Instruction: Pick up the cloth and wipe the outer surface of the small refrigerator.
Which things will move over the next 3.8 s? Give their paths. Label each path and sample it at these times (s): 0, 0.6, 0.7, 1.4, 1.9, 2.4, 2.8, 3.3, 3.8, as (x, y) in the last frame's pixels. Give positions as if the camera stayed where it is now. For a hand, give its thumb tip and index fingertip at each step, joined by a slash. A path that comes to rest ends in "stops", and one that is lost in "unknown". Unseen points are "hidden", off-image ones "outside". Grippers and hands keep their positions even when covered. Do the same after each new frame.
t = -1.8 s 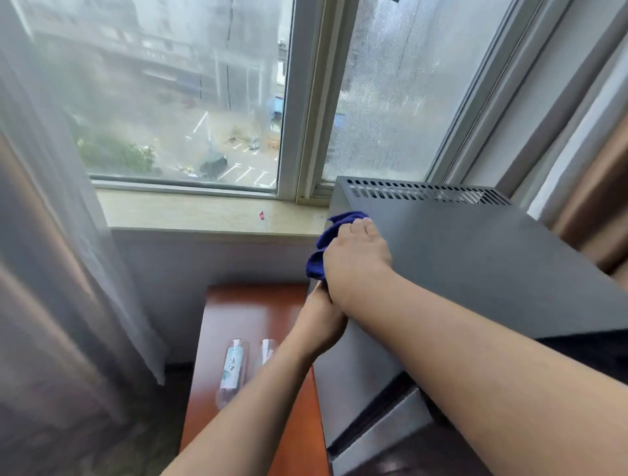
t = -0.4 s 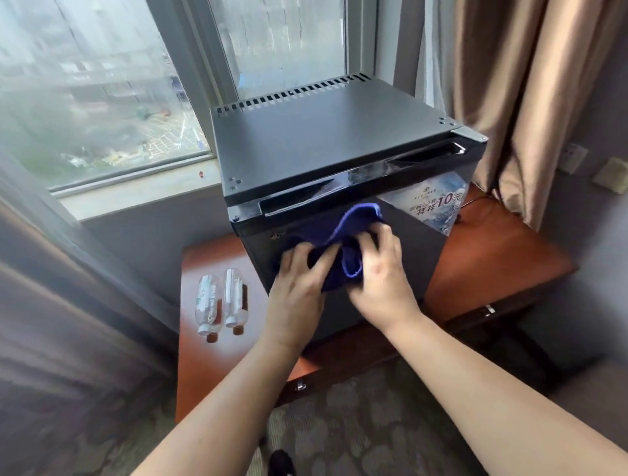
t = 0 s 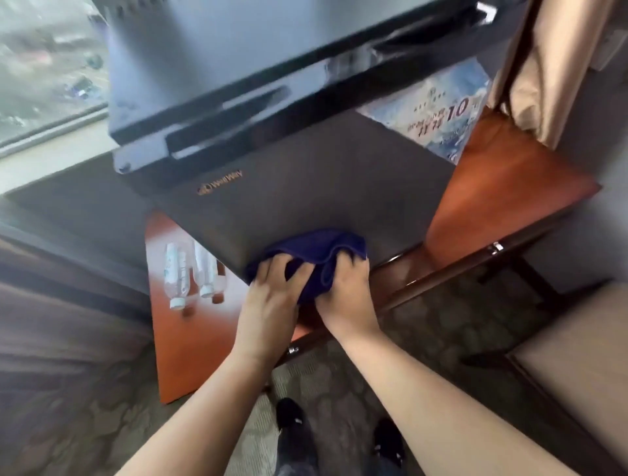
blue cloth: (312, 258) (346, 275) (383, 257) (377, 264) (382, 194) (439, 171) (372, 255) (310, 295) (264, 350)
mini refrigerator door: (319, 182) (319, 182) (319, 182) (319, 182) (319, 182) (319, 182) (319, 182) (319, 182) (343, 187)
left hand: (292, 299)/(308, 262) (337, 303)/(349, 274) (364, 283)/(380, 257) (363, 288)/(378, 260) (333, 229)/(362, 184) (388, 216)/(422, 173) (347, 276)/(372, 242) (158, 231)/(163, 191) (164, 220)/(146, 144)
right hand: (330, 288)/(327, 258) (366, 297)/(368, 273) (393, 281)/(397, 258) (370, 279)/(374, 270) (377, 212)/(383, 195) (428, 200)/(431, 177) (370, 271)/(368, 258) (324, 293)/(324, 279) (282, 350)/(270, 323)

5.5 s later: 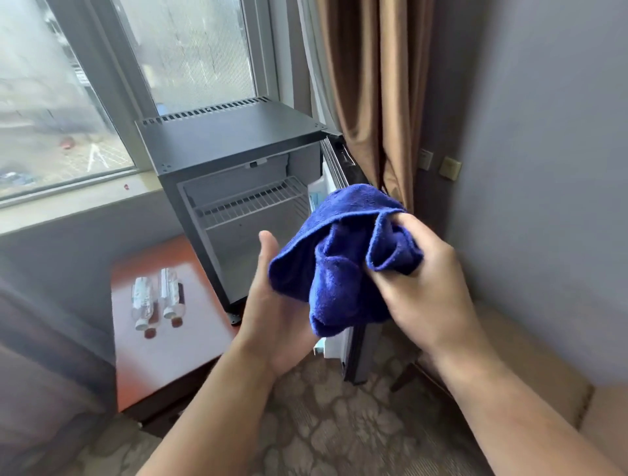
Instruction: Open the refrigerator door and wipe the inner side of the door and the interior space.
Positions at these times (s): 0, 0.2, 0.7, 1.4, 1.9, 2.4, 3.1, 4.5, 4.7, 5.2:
blue cloth: (341, 255) (328, 287) (277, 256) (317, 176) (352, 218) (330, 163) (339, 174) (351, 198) (357, 218) (331, 194)
mini refrigerator door: (351, 270) (351, 270) (351, 270) (336, 233) (341, 221) (353, 219) stops
left hand: (289, 231)/(349, 236) (331, 293)/(359, 283) (284, 237)/(289, 232) (320, 193)/(320, 192) (337, 229)/(347, 213) (325, 179)/(334, 170) (327, 187)/(337, 186) (333, 204)/(349, 200) (339, 222)/(356, 212) (316, 202)/(335, 183)
right hand: (368, 257)/(369, 236) (346, 302)/(330, 250) (359, 189)/(345, 173) (371, 179)/(356, 161) (384, 159)/(371, 143) (392, 181)/(374, 158) (383, 184)/(369, 165) (380, 167)/(364, 154) stops

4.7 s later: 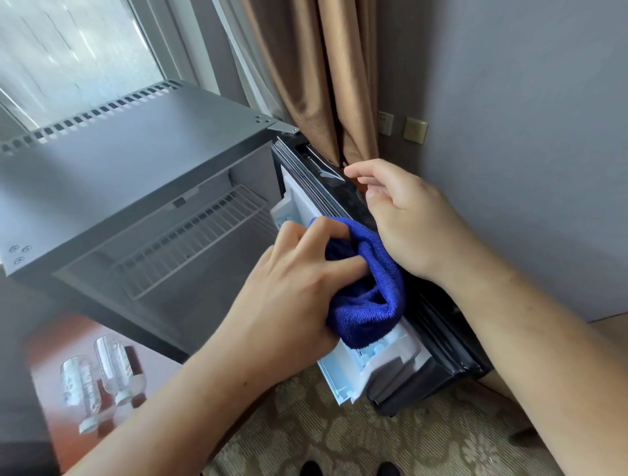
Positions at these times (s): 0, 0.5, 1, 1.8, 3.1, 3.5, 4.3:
blue cloth: (365, 287) (309, 238) (330, 245) (284, 228) (366, 315) (320, 247) (313, 294)
left hand: (337, 296)/(362, 277) (289, 253)/(312, 222) (316, 250)/(341, 227) (275, 245)/(304, 200) (349, 313)/(382, 270) (306, 259)/(332, 215) (324, 299)/(323, 282)
right hand: (377, 189)/(346, 170) (378, 194)/(347, 177) (376, 192)/(348, 179) (387, 172)/(359, 160) (384, 181)/(355, 172) (388, 181)/(358, 170) (394, 185)/(365, 173)

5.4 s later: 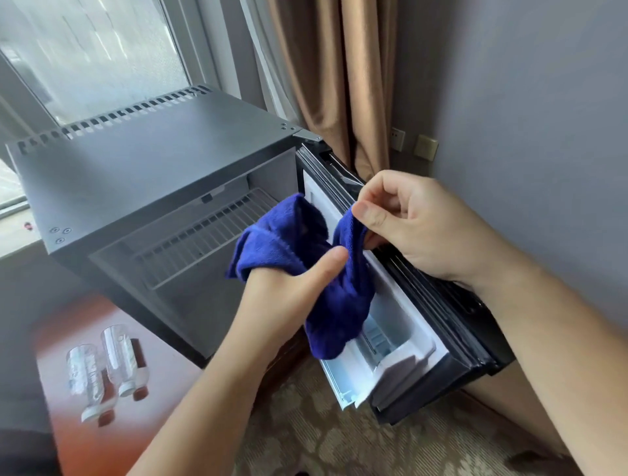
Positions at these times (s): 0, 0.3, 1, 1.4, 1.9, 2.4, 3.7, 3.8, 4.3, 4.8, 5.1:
blue cloth: (309, 265) (323, 263) (332, 257) (345, 266) (313, 270) (337, 299) (343, 285) (345, 287) (350, 283) (349, 276) (335, 305)
mini refrigerator door: (378, 294) (378, 294) (380, 289) (384, 289) (390, 287) stops
left hand: (346, 252)/(334, 244) (343, 248)/(349, 245) (338, 270)/(356, 288) (349, 276)/(374, 265) (306, 253)/(307, 192) (330, 264)/(363, 231) (337, 257)/(379, 238) (338, 254)/(382, 240) (353, 251)/(390, 247) (341, 257)/(384, 248) (336, 253)/(380, 246)
right hand: (354, 206)/(361, 216) (364, 190)/(366, 199) (385, 174)/(375, 203) (373, 200)/(361, 202) (353, 235)/(361, 238) (396, 197)/(384, 194) (393, 196)/(380, 202) (393, 195)/(381, 202) (394, 193)/(383, 204) (395, 191)/(382, 208) (394, 189)/(381, 210)

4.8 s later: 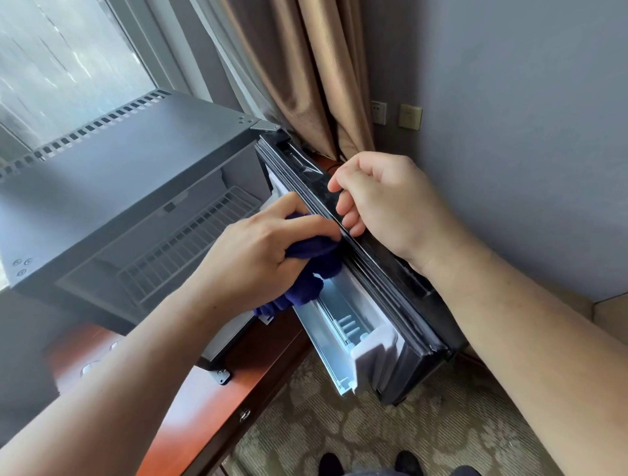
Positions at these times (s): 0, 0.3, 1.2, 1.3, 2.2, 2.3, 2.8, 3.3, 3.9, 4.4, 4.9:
blue cloth: (307, 270) (296, 300) (286, 281) (298, 259) (338, 359) (306, 336) (348, 324) (389, 378) (327, 385) (374, 336) (412, 383)
left hand: (295, 251)/(342, 236) (291, 247)/(338, 234) (287, 237)/(320, 219) (283, 238)/(322, 221) (319, 310)/(368, 287) (293, 277)/(336, 250) (340, 304)/(377, 287) (386, 350)/(413, 335) (308, 324)/(356, 306) (370, 318)/(398, 301) (405, 368)/(429, 342)
right hand: (344, 174)/(333, 194) (340, 172)/(332, 196) (339, 169)/(335, 199) (337, 169)/(333, 199) (341, 166)/(333, 197) (344, 169)/(335, 195) (345, 168)/(339, 199) (337, 166)/(340, 198) (342, 164)/(345, 196) (348, 164)/(342, 200) (348, 161)/(344, 200)

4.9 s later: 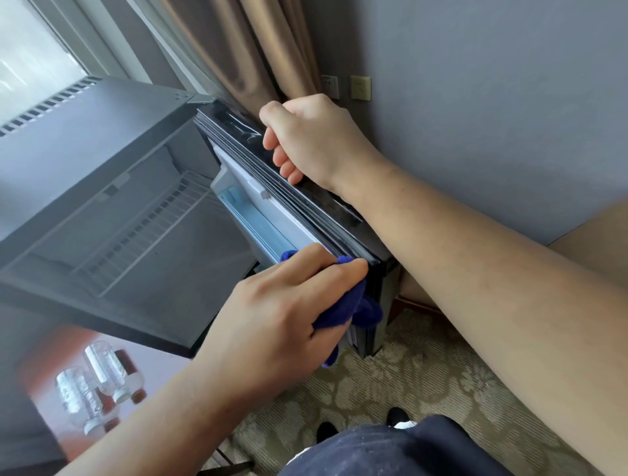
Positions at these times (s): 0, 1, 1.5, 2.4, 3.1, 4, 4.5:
blue cloth: (345, 304) (315, 301) (240, 148) (314, 235) (306, 224) (311, 224) (256, 206)
mini refrigerator door: (299, 231) (306, 230) (311, 226) (274, 226) (276, 218) stops
left hand: (336, 291)/(359, 268) (300, 263)/(310, 225) (237, 132)/(257, 107) (319, 210)/(328, 170) (323, 209)/(324, 169) (298, 224)/(330, 206) (242, 182)/(263, 159)
right hand: (269, 112)/(276, 153) (283, 113)/(275, 150) (318, 108)/(297, 124) (385, 122)/(356, 147) (368, 125)/(348, 160) (364, 124)/(349, 169) (369, 113)/(344, 172)

